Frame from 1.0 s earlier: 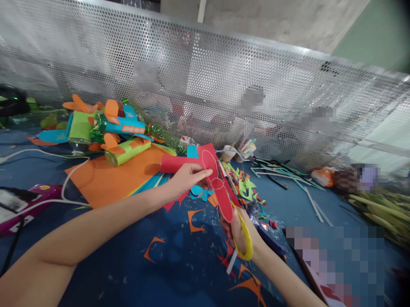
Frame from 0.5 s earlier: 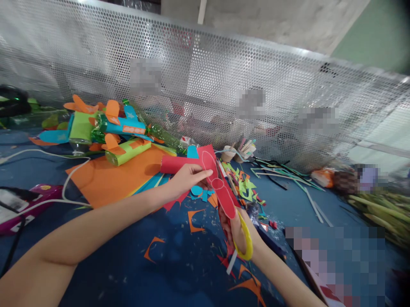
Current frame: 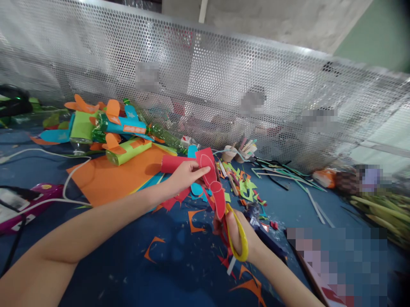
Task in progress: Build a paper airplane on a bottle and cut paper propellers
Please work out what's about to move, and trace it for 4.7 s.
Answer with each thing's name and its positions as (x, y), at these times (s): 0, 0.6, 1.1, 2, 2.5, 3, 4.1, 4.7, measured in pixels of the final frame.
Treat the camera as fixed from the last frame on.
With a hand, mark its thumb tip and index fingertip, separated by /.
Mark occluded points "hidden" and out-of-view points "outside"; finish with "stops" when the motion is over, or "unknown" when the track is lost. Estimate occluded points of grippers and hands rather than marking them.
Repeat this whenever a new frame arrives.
red paper propeller cutout: (216, 187) (219, 196) (219, 196) (216, 196) (215, 196) (206, 195) (209, 204) (207, 203)
yellow and red handled scissors: (234, 212) (231, 211) (232, 210) (231, 208) stops
left hand: (212, 169)/(209, 179) (216, 176)/(211, 186) (216, 177)/(213, 185) (215, 175)/(210, 182) (215, 170)/(211, 178) (211, 168)/(201, 178) (216, 177)/(200, 183) (216, 176)/(200, 181)

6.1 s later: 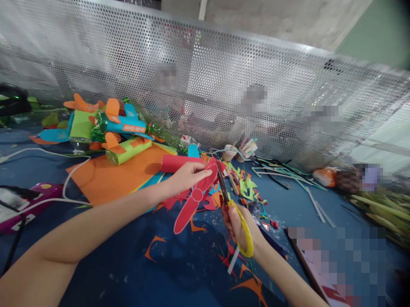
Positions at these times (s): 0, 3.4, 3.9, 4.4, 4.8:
red paper propeller cutout: (197, 194) (186, 174) (185, 169) (189, 155) (193, 149)
left hand: (214, 171)/(203, 181) (218, 178)/(219, 187) (217, 176)/(217, 184) (215, 173)/(212, 181) (214, 171)/(211, 176)

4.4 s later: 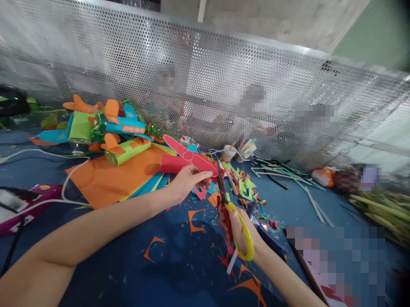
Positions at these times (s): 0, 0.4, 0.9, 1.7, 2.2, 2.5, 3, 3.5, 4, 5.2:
red paper propeller cutout: (188, 156) (192, 149) (192, 149) (193, 149) (194, 148) (195, 146) (196, 145) (196, 147) (203, 151) (206, 153)
left hand: (213, 174)/(211, 182) (213, 172)/(210, 177) (213, 171)/(210, 177) (212, 170)/(210, 175) (212, 170)/(209, 174) (211, 166)/(208, 172) (210, 165)/(209, 171) (212, 166)/(210, 173) (216, 171)/(214, 179) (216, 175)/(214, 183)
right hand: (227, 209)/(224, 222) (226, 208)/(226, 223) (226, 208)/(224, 222) (225, 207)/(225, 222) (224, 207)/(224, 221) (224, 206)/(224, 220) (224, 207)/(226, 222) (225, 212)/(219, 228) (226, 211)/(217, 222) (227, 211)/(215, 218)

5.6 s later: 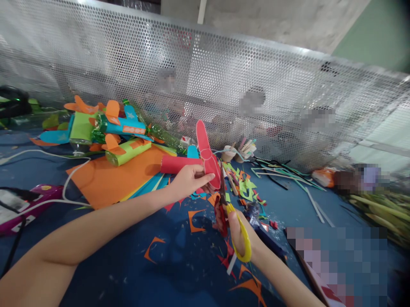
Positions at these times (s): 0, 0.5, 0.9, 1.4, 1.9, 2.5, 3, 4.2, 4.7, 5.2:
red paper propeller cutout: (206, 154) (206, 153) (206, 152) (206, 152) (205, 152) (202, 154) (204, 156) (212, 164) stops
left hand: (217, 176)/(215, 184) (216, 175)/(215, 183) (215, 175)/(215, 181) (216, 174)/(215, 181) (215, 174)/(214, 180) (211, 166)/(210, 173) (212, 169)/(211, 176) (217, 178)/(203, 185) (218, 180)/(210, 187) (217, 179)/(215, 186)

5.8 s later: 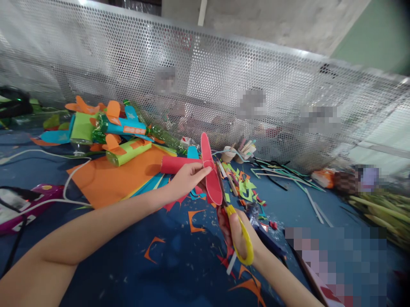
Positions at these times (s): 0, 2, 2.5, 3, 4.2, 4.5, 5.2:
red paper propeller cutout: (209, 166) (209, 170) (214, 175) (213, 176) (212, 178) (212, 178) (211, 174)
left hand: (215, 168)/(209, 179) (213, 171)/(213, 178) (217, 178)/(211, 187) (218, 179)/(215, 187) (218, 179)/(218, 184) (218, 179)/(218, 184) (216, 174)/(215, 183)

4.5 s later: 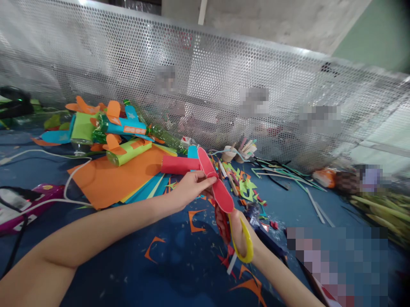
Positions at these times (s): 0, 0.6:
yellow and red handled scissors: (232, 216) (231, 206)

